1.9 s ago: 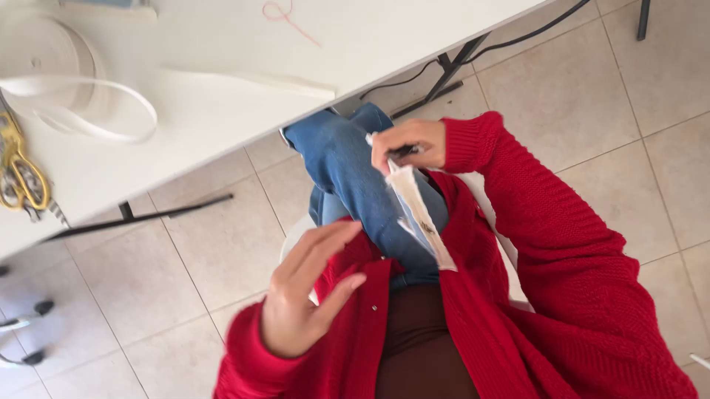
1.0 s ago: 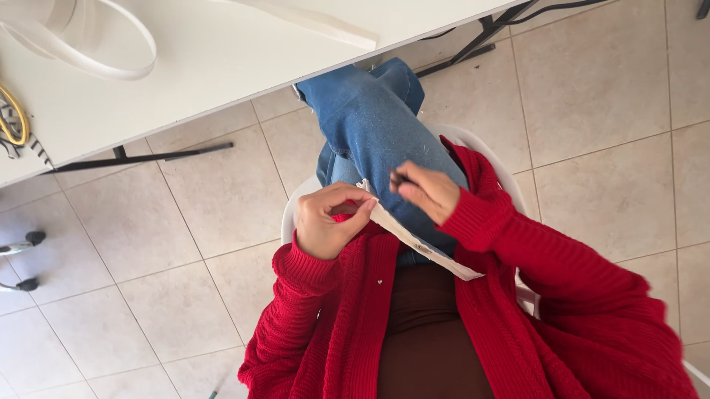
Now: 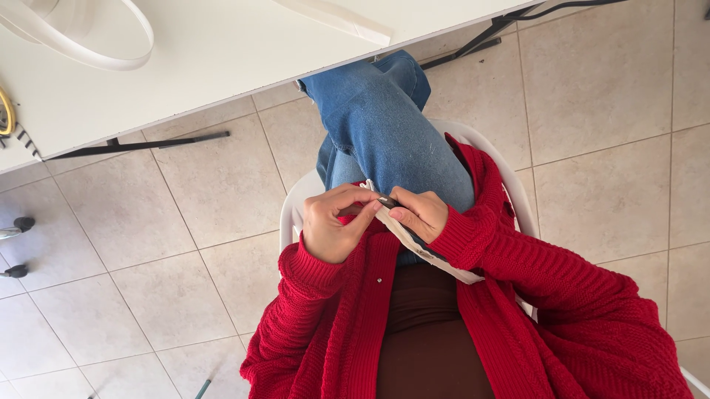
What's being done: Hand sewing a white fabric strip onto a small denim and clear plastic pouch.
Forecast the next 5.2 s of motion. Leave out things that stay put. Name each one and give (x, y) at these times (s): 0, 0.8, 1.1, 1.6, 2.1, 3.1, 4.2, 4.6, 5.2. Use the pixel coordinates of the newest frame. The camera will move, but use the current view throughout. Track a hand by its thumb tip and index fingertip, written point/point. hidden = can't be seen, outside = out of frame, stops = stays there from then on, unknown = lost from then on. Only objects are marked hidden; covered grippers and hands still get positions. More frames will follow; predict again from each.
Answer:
denim and clear plastic pouch: (423, 250) (429, 241) (421, 204) (422, 200) (419, 181) (427, 199) (421, 202) (412, 201) (412, 201)
dark thread snips: (392, 203) (430, 166) (443, 185) (489, 49) outside outside outside hidden hidden
short white fabric strip: (324, 13) (324, 13) (324, 13) (324, 13) (324, 13) (401, 155) (407, 168) (393, 166) (372, 168)
left hand: (377, 203)/(380, 200) (380, 193)/(383, 189) (380, 192)/(357, 157) (376, 180)/(374, 176) (375, 190)/(372, 167) (383, 185)/(386, 174) (375, 178)/(371, 166) (375, 177)/(356, 150) (372, 177)/(369, 165)
right hand: (389, 210)/(392, 216) (424, 172)/(424, 180) (418, 212)/(430, 185) (477, 62)/(483, 42) outside (415, 146)/(412, 146) (423, 167)/(422, 165) (384, 167)/(384, 162) (383, 165)/(383, 164)

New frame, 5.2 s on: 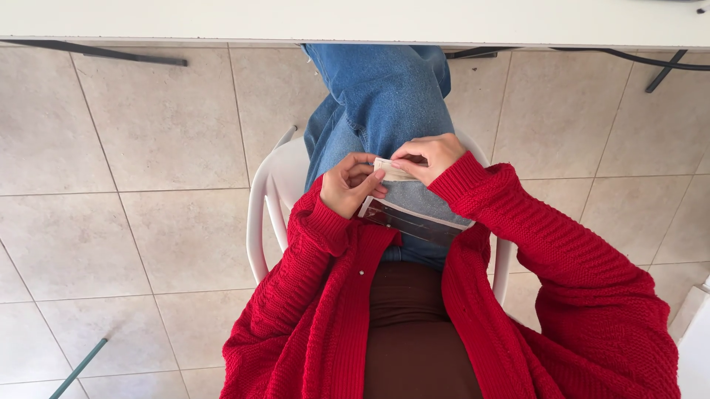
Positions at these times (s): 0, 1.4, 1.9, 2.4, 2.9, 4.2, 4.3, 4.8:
denim and clear plastic pouch: (416, 206) (414, 213) (416, 212) (415, 213) (416, 214) (440, 199) (437, 210) (436, 208)
short white fabric strip: (406, 167) (459, 155) (460, 153) (460, 154) (459, 156) (450, 169) stops
right hand: (396, 163)/(396, 163) (389, 166)/(388, 170) (391, 161)/(393, 164) (388, 163)/(388, 171) (391, 172)/(386, 170) (403, 174)/(403, 161) (447, 190)/(444, 183) (515, 43)/(554, 50)

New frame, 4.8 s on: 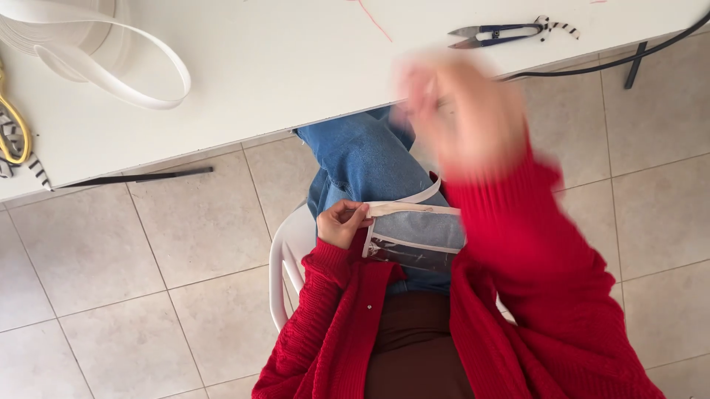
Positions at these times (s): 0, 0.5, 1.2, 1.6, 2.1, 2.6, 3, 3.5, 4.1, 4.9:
needle with pink thread: (372, 18) (370, 13) (397, 35) (399, 36) (396, 45) (375, 77) (387, 124) (419, 156) (375, 211) (410, 206)
left hand: (365, 209)/(364, 210) (360, 197)/(349, 194) (373, 110)/(368, 107) (357, 120)/(344, 109) (357, 122)/(359, 123) (355, 124)/(364, 128) (306, 165)/(312, 167) (339, 199)/(343, 201) (356, 214)/(362, 211) (332, 184)/(339, 184)
right hand: (400, 99)/(418, 100) (391, 40)/(399, 46) (390, 108)/(374, 89) (383, 106)/(389, 106) (382, 113)/(385, 117) (379, 130)/(376, 139) (466, 68)/(459, 75) (524, 88)/(547, 94) (387, 183)/(378, 196) (501, 199)/(495, 196)

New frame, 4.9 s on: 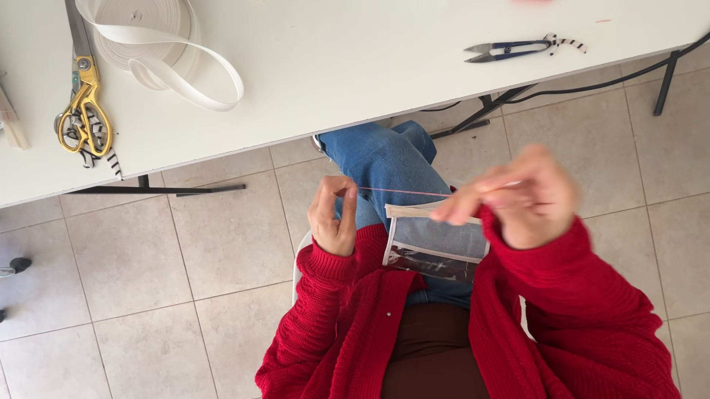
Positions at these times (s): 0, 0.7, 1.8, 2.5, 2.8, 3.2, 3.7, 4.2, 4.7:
short white fabric strip: (434, 206) (434, 206) (434, 206) (411, 219) (409, 222) (407, 225) (408, 226) (462, 203) (407, 225)
needle with pink thread: (416, 193) (455, 178) (417, 184) (409, 167) (406, 161) stops
left hand: (352, 185)/(358, 185) (345, 200)/(347, 196) (366, 212)/(362, 214) (389, 217)/(388, 220) (393, 221)/(389, 218) (397, 228)/(379, 214) (397, 228)/(375, 208) (391, 227)/(387, 222) (389, 228)/(387, 226)
right hand: (493, 185)/(488, 182) (560, 151)/(574, 139) (423, 186)/(426, 190) (400, 210)/(403, 209) (402, 221)/(403, 216) (395, 221)/(396, 218) (396, 223)/(397, 219) (396, 223)/(401, 221) (399, 208)/(400, 204)

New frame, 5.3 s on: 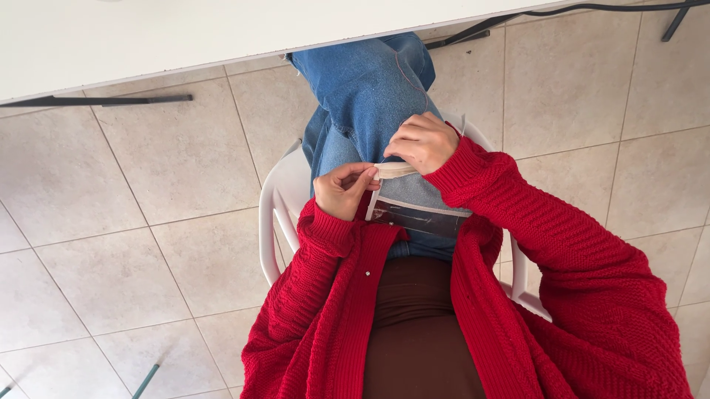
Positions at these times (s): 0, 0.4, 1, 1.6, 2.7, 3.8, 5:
short white fabric strip: (404, 166) (402, 169) (403, 171) (403, 174) (402, 173) (434, 160) (387, 172)
needle with pink thread: (404, 78) (410, 85) (414, 92) (417, 95) (417, 99) (425, 256) hidden
right hand: (382, 143)/(390, 152) (382, 146)/(390, 158) (382, 150)/(390, 159) (381, 159)/(387, 164) (380, 159)/(381, 162) (486, 325)/(490, 322) (384, 172)/(386, 167)

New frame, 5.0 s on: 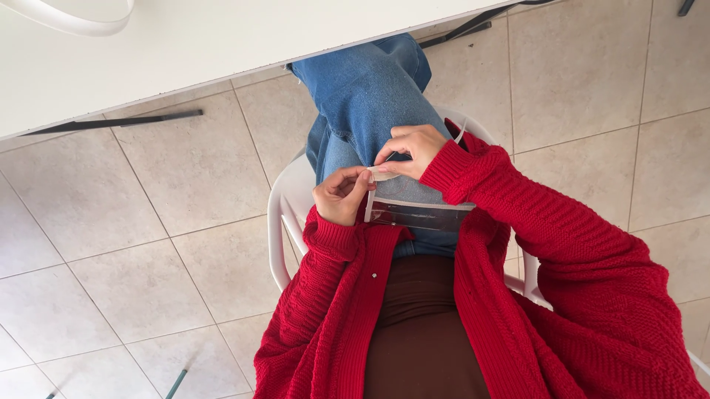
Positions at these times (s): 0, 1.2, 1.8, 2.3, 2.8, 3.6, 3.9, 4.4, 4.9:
denim and clear plastic pouch: (418, 199) (417, 201) (417, 201) (416, 202) (412, 219) (400, 220) (403, 217) (408, 205) (426, 197)
short white fabric strip: (384, 172) (453, 140) (456, 140) (455, 140) (425, 192) (407, 179) (400, 177) (443, 138) (424, 153)
left hand: (369, 174)/(367, 170) (372, 176)/(372, 166) (372, 177)/(364, 168) (377, 177)/(365, 163) (398, 220)/(395, 217) (382, 211)/(385, 209) (382, 202)/(381, 198) (374, 187)/(375, 182) (368, 173)/(365, 170)
right hand: (381, 171)/(383, 167) (383, 171)/(389, 168) (384, 168)/(390, 165) (379, 165)/(386, 163) (400, 210)/(402, 203) (388, 199)/(384, 198) (385, 191)/(382, 189) (377, 174)/(384, 174) (469, 243)/(428, 232)

